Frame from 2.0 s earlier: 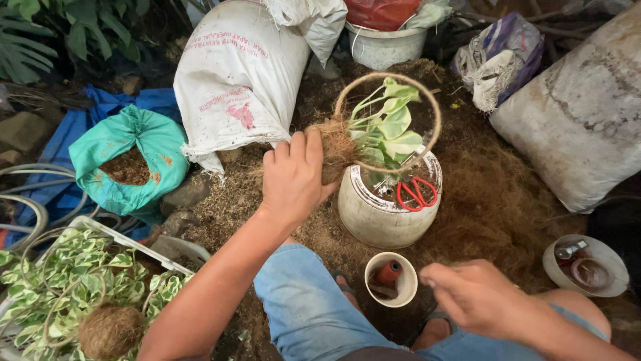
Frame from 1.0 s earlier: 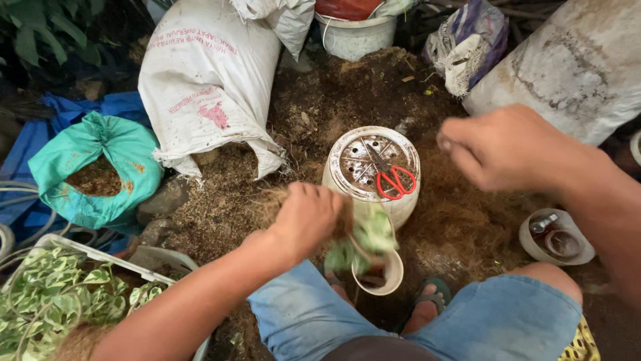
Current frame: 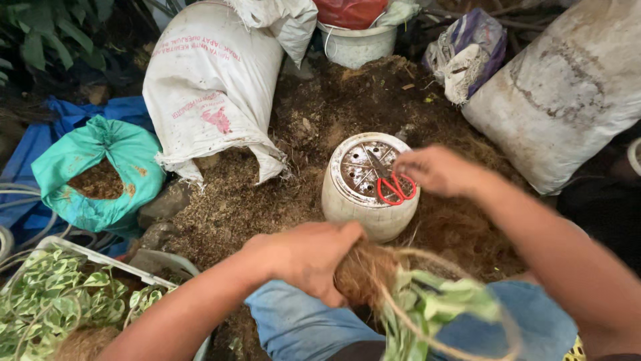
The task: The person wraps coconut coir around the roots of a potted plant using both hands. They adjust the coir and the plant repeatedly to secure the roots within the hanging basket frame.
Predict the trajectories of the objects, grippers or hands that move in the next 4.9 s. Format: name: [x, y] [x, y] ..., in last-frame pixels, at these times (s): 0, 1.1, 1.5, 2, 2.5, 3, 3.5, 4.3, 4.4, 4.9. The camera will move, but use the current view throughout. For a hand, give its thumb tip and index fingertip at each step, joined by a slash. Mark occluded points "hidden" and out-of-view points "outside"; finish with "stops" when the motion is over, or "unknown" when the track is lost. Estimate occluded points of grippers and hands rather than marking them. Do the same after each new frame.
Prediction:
variegated plant with coir root ball and rope hoop: [406, 289] [361, 196] [357, 277] [313, 149] [305, 138] [321, 153] [313, 144] [348, 175] [366, 178] [389, 169]
left hand: [338, 303]/[353, 241] [327, 246]/[337, 190] [321, 280]/[326, 233] [298, 187]/[276, 137] [310, 183]/[287, 148] [319, 190]/[337, 173] [325, 177]/[319, 152] [357, 208]/[356, 180] [374, 209]/[358, 178] [409, 212]/[351, 176]
right hand: [401, 175]/[392, 173] [389, 236]/[375, 226] [395, 182]/[396, 177] [408, 247]/[392, 234] [394, 235]/[383, 227] [392, 189]/[387, 176] [385, 233]/[372, 220] [403, 190]/[396, 180] [384, 203]/[378, 190] [426, 206]/[415, 196]

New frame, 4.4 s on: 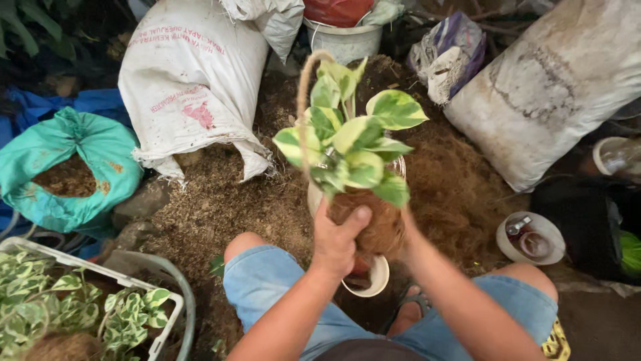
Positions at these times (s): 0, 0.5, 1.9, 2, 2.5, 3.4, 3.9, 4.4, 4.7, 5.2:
variegated plant with coir root ball and rope hoop: [356, 178] [380, 170] [418, 179] [416, 181] [410, 195] [419, 203] [445, 181] [429, 200] [429, 187] [428, 188]
left hand: [366, 211]/[349, 178] [401, 214]/[342, 176] [340, 208]/[358, 179] [346, 206]/[359, 182] [326, 211]/[361, 191] [348, 196]/[381, 188] [333, 208]/[355, 189] [342, 208]/[360, 188] [343, 213]/[357, 186] [337, 211]/[341, 185]
right hand: [372, 203]/[366, 190] [416, 208]/[404, 197] [405, 212]/[394, 177] [405, 210]/[395, 177] [406, 226]/[397, 183] [411, 210]/[412, 172] [416, 199]/[420, 171] [400, 224]/[392, 186] [413, 212]/[399, 178] [410, 196]/[399, 175]

